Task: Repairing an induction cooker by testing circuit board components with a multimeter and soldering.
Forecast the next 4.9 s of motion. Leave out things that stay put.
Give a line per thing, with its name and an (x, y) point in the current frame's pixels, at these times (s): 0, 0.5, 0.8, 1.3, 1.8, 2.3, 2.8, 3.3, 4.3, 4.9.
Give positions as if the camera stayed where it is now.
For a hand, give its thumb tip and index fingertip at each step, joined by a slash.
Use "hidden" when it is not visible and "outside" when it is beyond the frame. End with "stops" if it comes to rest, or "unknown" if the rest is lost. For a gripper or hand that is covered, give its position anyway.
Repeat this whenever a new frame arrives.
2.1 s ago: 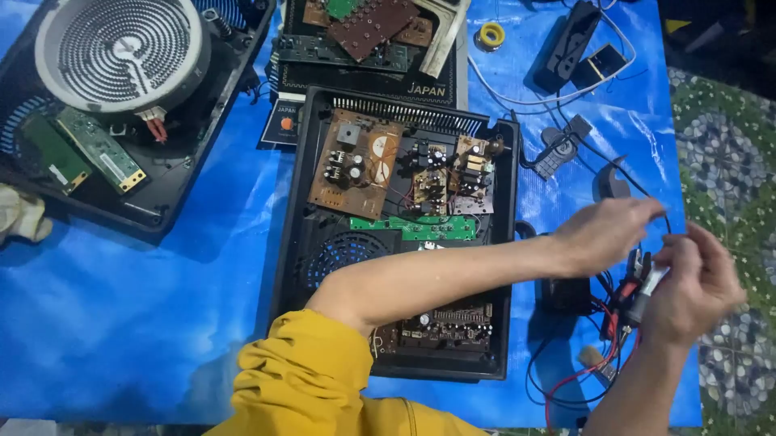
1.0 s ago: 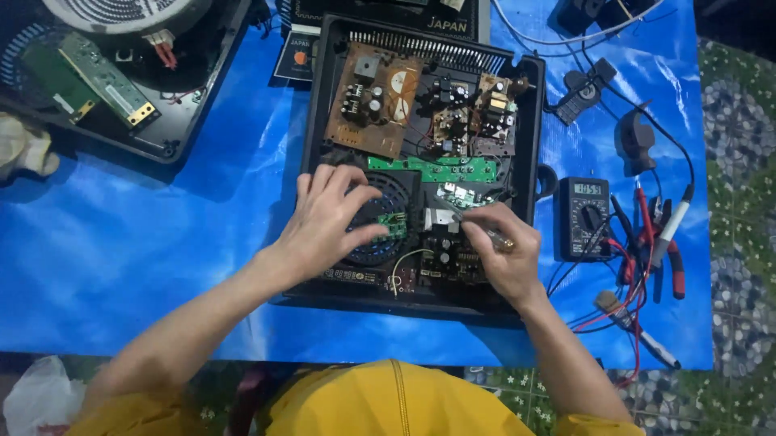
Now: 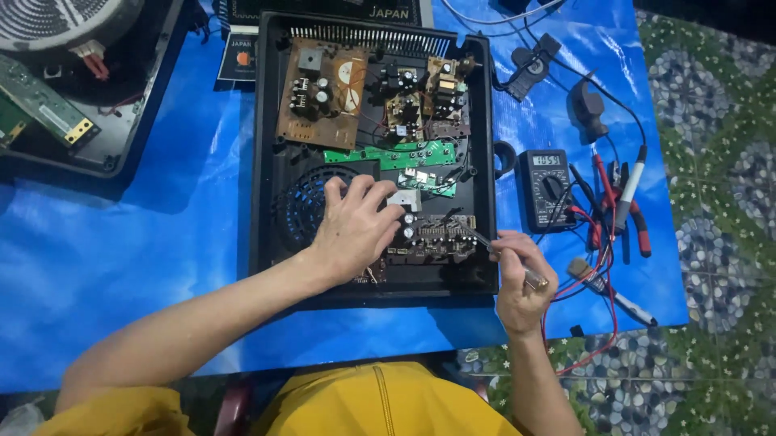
clear-handled tester screwdriver with brass cap: (509, 260) (487, 242) (526, 230) (492, 217) (491, 215) (485, 216) (510, 191) (470, 177) (478, 169) (495, 172)
left hand: (395, 222)/(398, 213) (391, 229)/(387, 222) (392, 228)/(388, 220) (391, 231)/(393, 219) (392, 231)/(392, 216) (392, 228)/(390, 223) (384, 189)/(383, 182) (386, 171)/(383, 156) (390, 181)/(387, 164) (390, 176)/(389, 162)
right hand: (511, 249)/(491, 247) (479, 237)/(470, 228) (529, 214)/(506, 221) (478, 192)/(467, 217) (468, 202)/(467, 222) (468, 199)/(464, 222) (481, 177)/(476, 185) (452, 170)/(447, 163) (465, 157)/(459, 156) (478, 154)/(467, 162)

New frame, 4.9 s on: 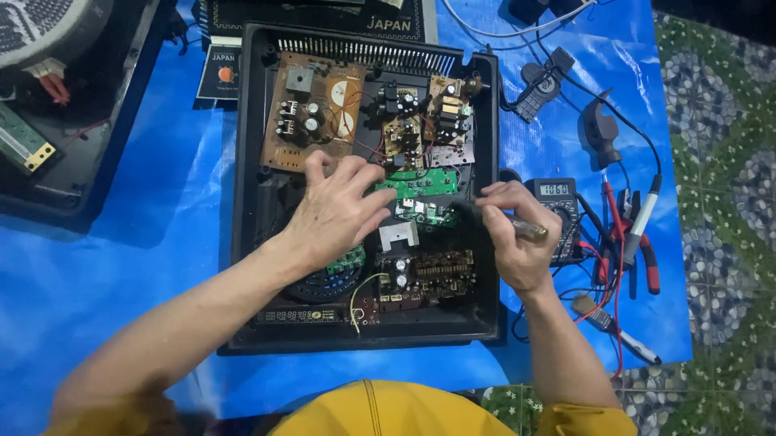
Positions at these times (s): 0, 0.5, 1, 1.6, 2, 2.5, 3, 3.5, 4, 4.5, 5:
clear-handled tester screwdriver with brass cap: (503, 220) (495, 219) (493, 221) (507, 220) (492, 228) (481, 227) (484, 234) (480, 238) (491, 224) (478, 217) (482, 213)
left hand: (387, 211)/(387, 196) (402, 217)/(400, 201) (400, 216)/(391, 206) (397, 215)/(390, 200) (396, 223)/(390, 209) (395, 224)/(389, 212) stops
right hand: (485, 201)/(473, 206) (475, 204)/(466, 216) (478, 205)/(470, 216) (489, 200)/(477, 207) (472, 211)/(463, 214) (459, 220)/(460, 215) (464, 223)/(458, 224) (457, 239)/(453, 233) (461, 215)/(465, 206) (462, 222)/(462, 211) (466, 202)/(464, 193)

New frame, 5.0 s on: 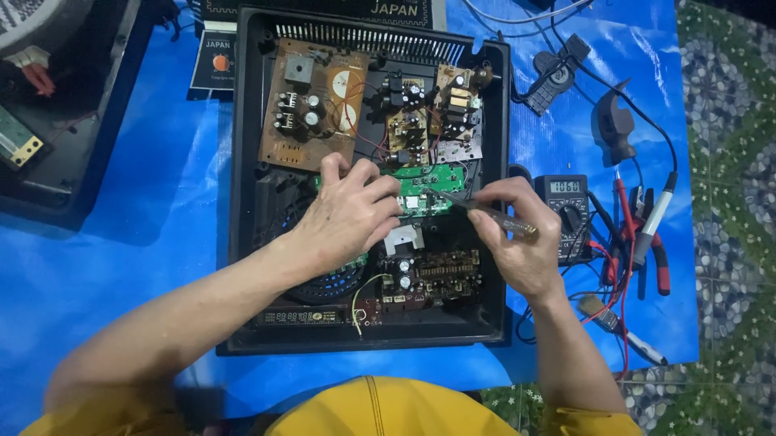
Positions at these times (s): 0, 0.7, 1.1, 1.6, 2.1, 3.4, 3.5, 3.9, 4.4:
clear-handled tester screwdriver with brass cap: (491, 216) (500, 206) (493, 203) (496, 203) (503, 207) stops
left hand: (397, 221)/(388, 213) (398, 221)/(389, 211) (396, 220)/(389, 212) (396, 219)/(387, 212) (399, 220)/(389, 213) outside outside outside outside
right hand: (473, 203)/(472, 193) (500, 195)/(493, 194) (489, 204)/(493, 189) (489, 200)/(495, 190) (493, 202)/(497, 192) (497, 200)/(502, 193) stops

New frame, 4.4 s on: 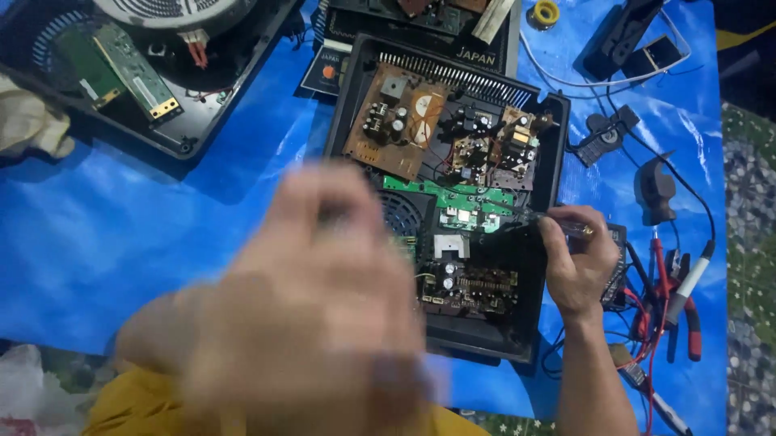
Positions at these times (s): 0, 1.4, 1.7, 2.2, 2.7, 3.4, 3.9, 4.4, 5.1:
clear-handled tester screwdriver with brass cap: (555, 224) (551, 225) (552, 225) (561, 223) (560, 225) (546, 229) (531, 223) (530, 224) (525, 228)
left hand: (425, 332)/(434, 344) (383, 193)/(373, 180) (384, 194)/(376, 181) (388, 189)/(383, 181) (394, 194)/(396, 183) (394, 193)/(400, 189) stops
right hand: (546, 220)/(556, 213) (548, 220)/(555, 211) (549, 220)/(556, 213) (559, 218)/(563, 212) (555, 216)/(558, 213) (541, 221)/(536, 215) (531, 221)/(527, 214) (530, 222)/(526, 213) (523, 226)/(520, 217)

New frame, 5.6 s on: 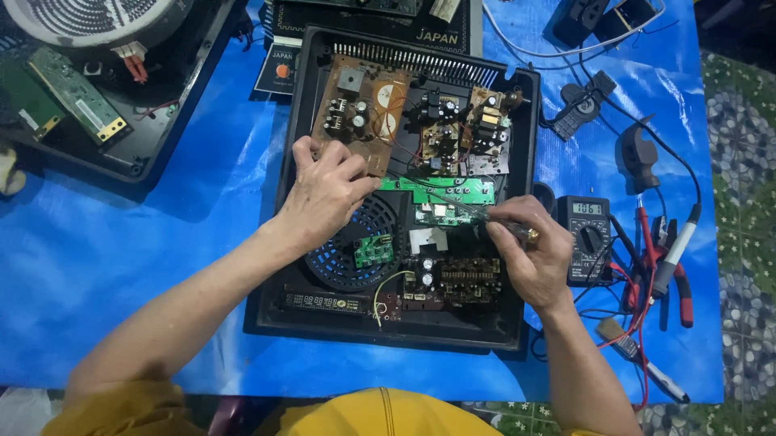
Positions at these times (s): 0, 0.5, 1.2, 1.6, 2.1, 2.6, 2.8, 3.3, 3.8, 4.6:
clear-handled tester screwdriver with brass cap: (497, 223) (496, 231) (494, 225) (489, 232) (514, 222) (497, 223) (493, 226) (497, 229) (550, 212) (543, 210)
left hand: (361, 192)/(369, 187) (362, 192)/(368, 187) (361, 192)/(372, 185) (364, 192)/(372, 185) (363, 191)/(372, 186) (362, 193)/(373, 185) (362, 190)/(373, 184) (364, 186)/(387, 189) stops
right hand: (492, 218)/(488, 210) (486, 227)/(482, 220) (484, 221)/(491, 214) (477, 230)/(477, 223) (509, 214)/(507, 213) (489, 218)/(489, 213) (483, 220)/(486, 215) (484, 226)/(482, 221) (554, 195)/(548, 203) (541, 200)/(535, 203)

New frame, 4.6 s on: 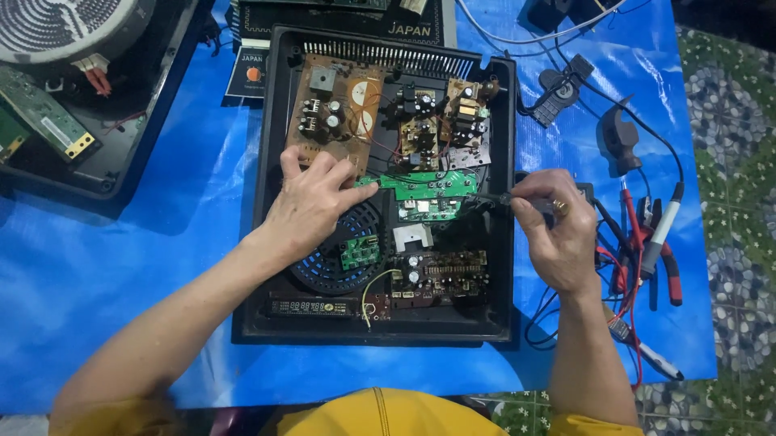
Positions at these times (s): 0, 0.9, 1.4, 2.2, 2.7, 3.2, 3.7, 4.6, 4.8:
clear-handled tester screwdriver with brass cap: (524, 200) (513, 207) (533, 199) (540, 193) (533, 177) (518, 181) (520, 179) (520, 182) (515, 184)
right hand: (521, 190)/(515, 193) (500, 205)/(501, 207) (529, 188)/(524, 193) (531, 185)/(527, 185) (532, 161)/(522, 172) (506, 176)/(502, 177) (513, 168)/(507, 171) (507, 175)/(506, 172) (504, 176)/(503, 173)

